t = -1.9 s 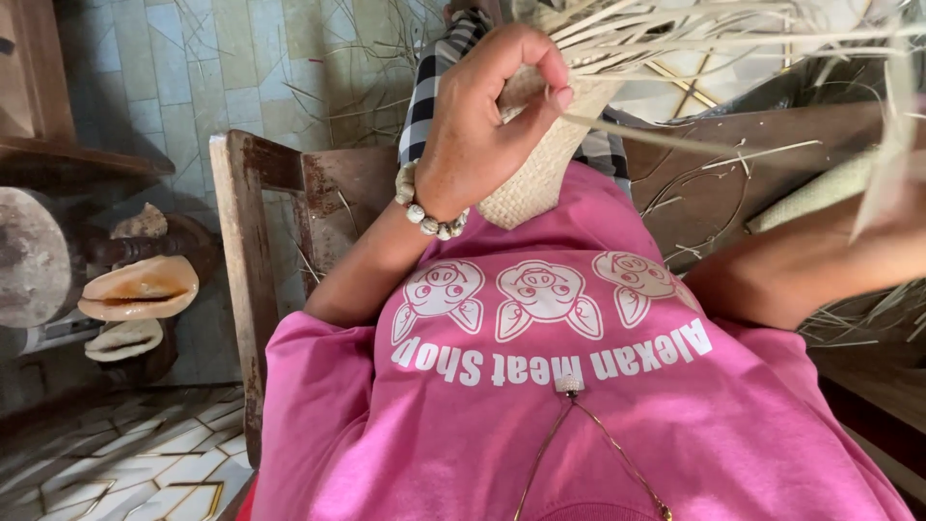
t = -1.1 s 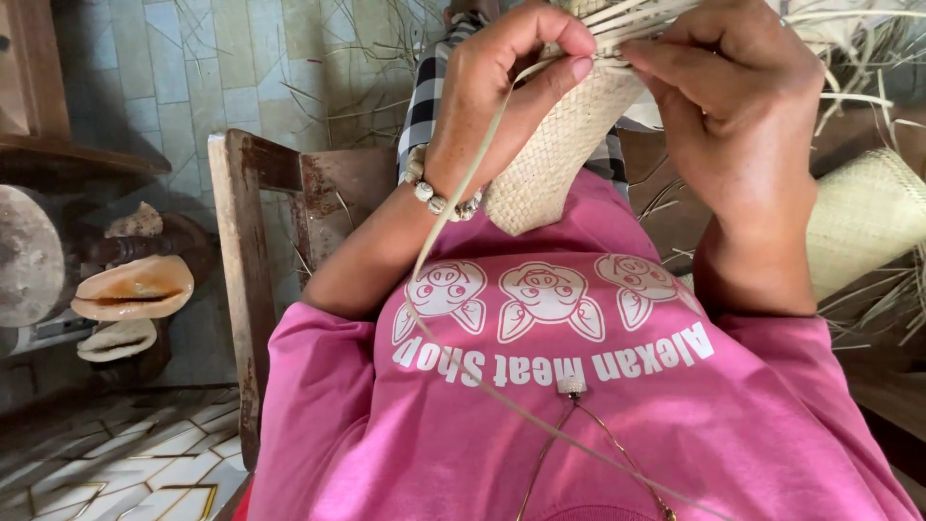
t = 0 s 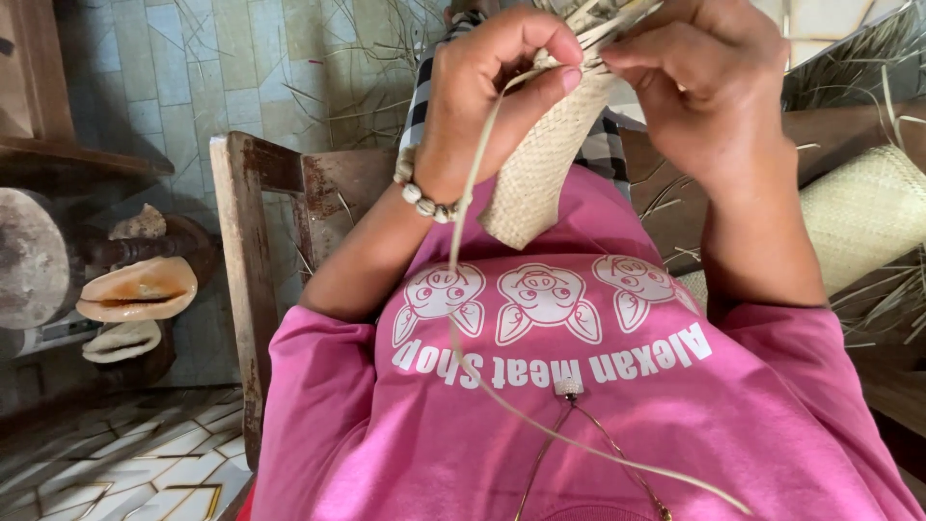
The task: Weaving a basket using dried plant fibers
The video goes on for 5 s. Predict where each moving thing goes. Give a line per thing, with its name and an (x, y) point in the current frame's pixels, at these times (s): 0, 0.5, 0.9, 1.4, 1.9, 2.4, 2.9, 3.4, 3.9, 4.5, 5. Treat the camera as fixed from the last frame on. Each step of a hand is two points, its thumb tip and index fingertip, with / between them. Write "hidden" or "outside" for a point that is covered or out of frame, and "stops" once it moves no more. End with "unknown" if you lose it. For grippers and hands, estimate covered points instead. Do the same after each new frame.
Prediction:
partly woven straw basket: (547, 149) (544, 163) (542, 158) (542, 172) (545, 167) (543, 172) (543, 168) (541, 159) (549, 143) (569, 153) (555, 141)
small lilac weaving tool: hidden hidden hidden (767, 108) hidden hidden hidden hidden hidden hidden (660, 86)
left hand: (579, 69)/(572, 65) (578, 71)/(579, 60) (576, 74)/(570, 64) (576, 82)/(577, 77) (593, 90)/(572, 73) (592, 98)/(545, 65) (589, 97)/(549, 60) (553, 87)/(574, 39) (583, 50)/(580, 55) (585, 95)/(558, 117) (642, 38)/(640, 47)
right hand: (613, 39)/(613, 56) (632, 50)/(614, 55) (629, 51)/(606, 55) (622, 56)/(608, 61) (610, 73)/(625, 72) (620, 88)/(628, 86) (621, 86)/(618, 91) (598, 59)/(612, 58) (611, 53)/(615, 44) (621, 78)/(608, 60) (664, 39)/(625, 60)

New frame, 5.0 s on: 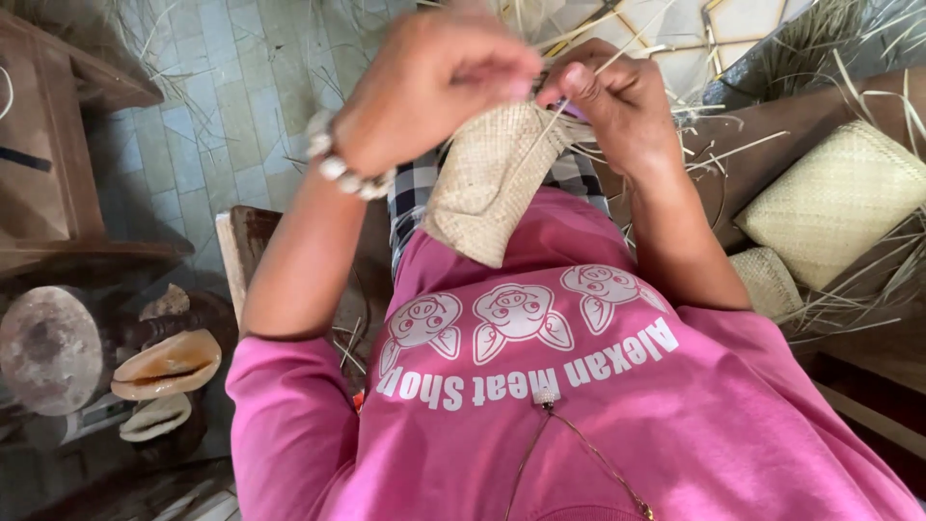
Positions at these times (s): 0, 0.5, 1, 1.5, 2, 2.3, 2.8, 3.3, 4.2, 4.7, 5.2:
partly woven straw basket: (495, 171) (497, 183) (489, 169) (509, 168) (503, 176) (501, 181) (498, 182) (499, 183) (515, 187) (524, 181) (489, 180)
left hand: (536, 76)/(536, 84) (612, 65)/(567, 118) (443, 156)/(440, 148) (533, 104)/(513, 110) (531, 109)/(520, 122) (529, 115)/(518, 125) (515, 118)/(504, 132) (525, 121)/(511, 132) (542, 140)/(558, 78) (524, 117)/(546, 59) (525, 75)/(504, 81)
right hand: (564, 72)/(542, 93) (586, 105)/(575, 106) (583, 99)/(562, 84) (561, 109)/(581, 95) (555, 130)/(579, 107) (556, 133)/(575, 112) (554, 139)/(570, 110) (554, 140)/(571, 112) (556, 124)/(569, 114) (553, 118)/(579, 96) (553, 118)/(594, 92)

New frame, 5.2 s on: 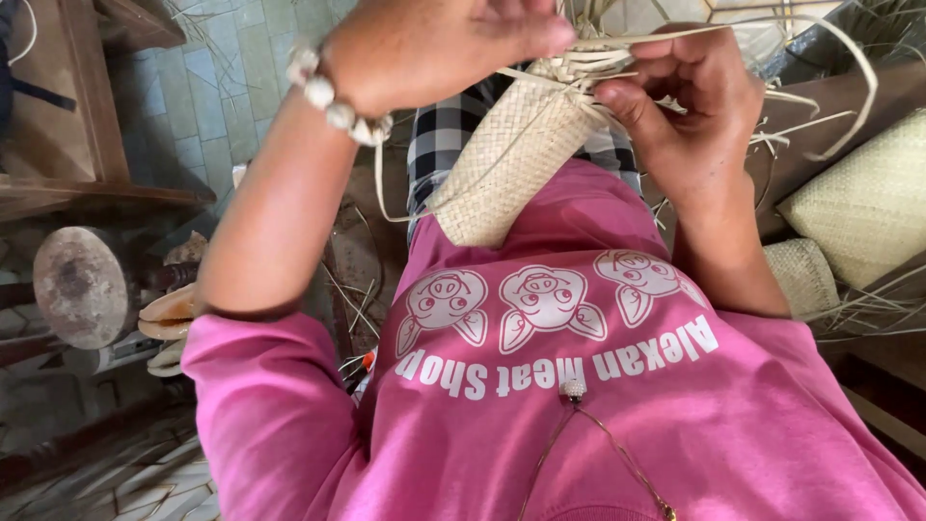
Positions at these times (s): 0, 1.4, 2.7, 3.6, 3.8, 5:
partly woven straw basket: (518, 152) (518, 157) (506, 157) (501, 161) (510, 163) (494, 157)
left hand: (572, 31)/(544, 38) (571, 72)/(504, 73) (543, 64)/(487, 75) (534, 70)/(519, 60) (557, 77)/(533, 77) (548, 81)/(551, 63)
right hand: (596, 84)/(648, 56) (580, 100)/(600, 93) (803, 42)/(811, 64) unknown

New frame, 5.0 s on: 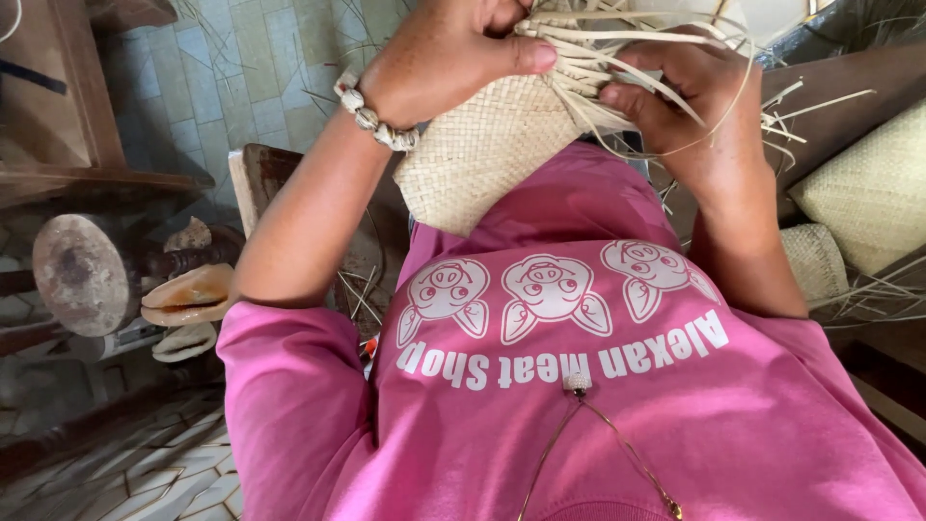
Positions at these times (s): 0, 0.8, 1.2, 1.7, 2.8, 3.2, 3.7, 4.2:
partly woven straw basket: (495, 139) (483, 138) (485, 141) (485, 141) (500, 140) (498, 153) (496, 149) (481, 162)
small lilac weaving tool: hidden (869, 93) (638, 120) (683, 105) hidden hidden hidden (766, 127)
left hand: (552, 56)/(555, 36) (538, 57)/(493, 53) (542, 53)/(518, 58) (545, 61)/(527, 67) (547, 59)/(548, 55) (547, 75)/(549, 72) (551, 64)/(549, 54) (549, 93)/(584, 106)
right hand: (600, 85)/(620, 61) (865, 87)/(865, 88) (599, 109)/(597, 98) (634, 101)/(627, 107) (678, 108)/(677, 82) (595, 88)/(595, 84) (601, 88)/(598, 76) (785, 85)/(812, 83)

